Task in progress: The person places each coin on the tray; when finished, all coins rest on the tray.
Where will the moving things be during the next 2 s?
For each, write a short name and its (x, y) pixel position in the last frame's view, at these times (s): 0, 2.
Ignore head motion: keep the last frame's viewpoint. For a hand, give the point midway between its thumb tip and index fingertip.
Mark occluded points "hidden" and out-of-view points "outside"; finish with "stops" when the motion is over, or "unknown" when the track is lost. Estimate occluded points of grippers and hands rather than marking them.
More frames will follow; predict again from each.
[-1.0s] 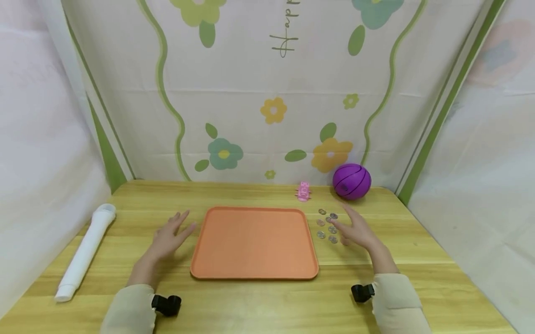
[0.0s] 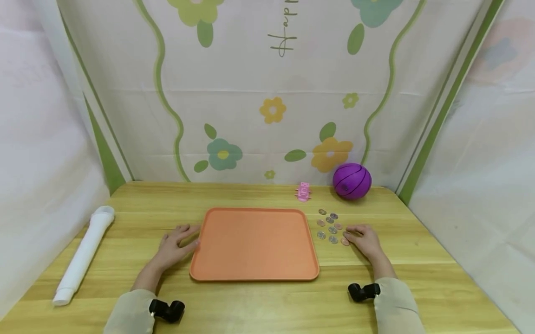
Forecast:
silver coin: (347, 235) (342, 213)
right hand: (348, 233) (344, 211)

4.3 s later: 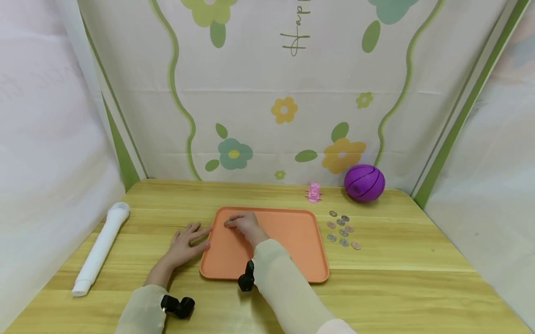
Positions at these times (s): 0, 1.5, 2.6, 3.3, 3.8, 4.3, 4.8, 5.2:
right hand: (225, 221) (280, 193) (356, 216) (366, 234) (363, 240) (356, 243) stops

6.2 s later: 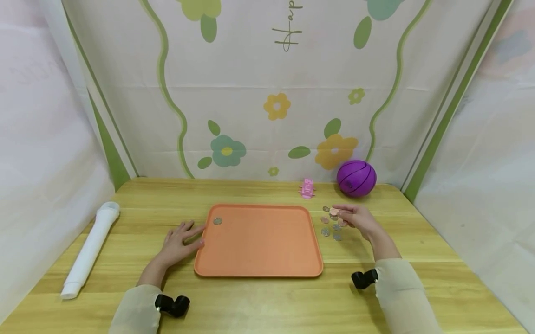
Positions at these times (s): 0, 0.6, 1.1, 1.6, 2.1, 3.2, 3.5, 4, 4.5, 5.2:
copper coin: (334, 212) (292, 192) (260, 204) (236, 218) stops
right hand: (336, 211) (293, 191) (258, 201) (235, 214) (235, 219) (257, 198) (282, 191) (319, 194) (339, 210) (342, 230)

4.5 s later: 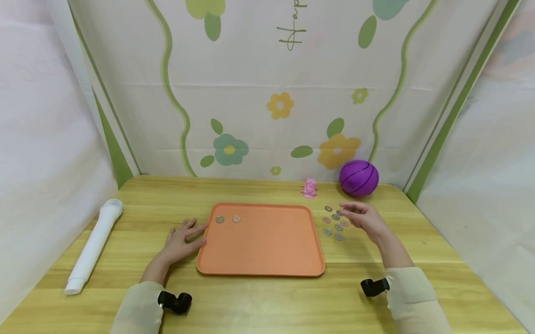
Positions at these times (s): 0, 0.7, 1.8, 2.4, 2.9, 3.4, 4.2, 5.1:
silver coin: (339, 237) (339, 237) (339, 237) (341, 237) (341, 230) (327, 206) (279, 200) (255, 216)
right hand: (342, 210) (344, 230) (341, 239) (342, 239) (341, 231) (329, 204) (280, 198) (255, 217)

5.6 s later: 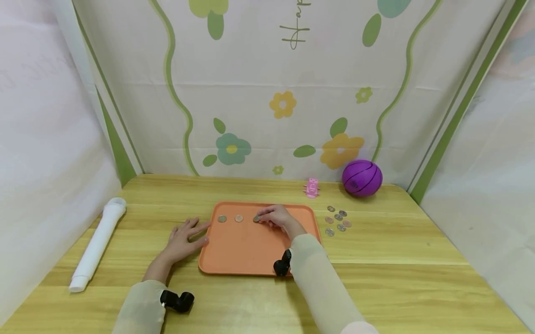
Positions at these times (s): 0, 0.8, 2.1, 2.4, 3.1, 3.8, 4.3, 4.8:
silver coin: (329, 232) (329, 232) (329, 232) (329, 232) (330, 233) (332, 234) (334, 234) (328, 213)
right hand: (257, 218) (277, 204) (335, 223) (334, 230) (330, 234) (332, 237) (332, 235) (329, 211)

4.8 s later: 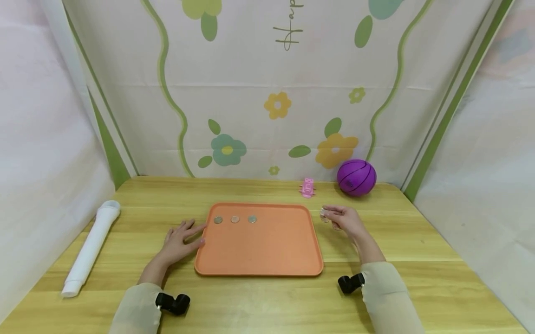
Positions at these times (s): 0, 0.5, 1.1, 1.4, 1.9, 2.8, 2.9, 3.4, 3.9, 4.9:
silver coin: (324, 212) (297, 203) (273, 213) (270, 217) stops
right hand: (324, 211) (299, 203) (272, 212) (270, 216) (270, 218) (292, 200) (299, 200) (332, 211) (340, 224) (338, 228)

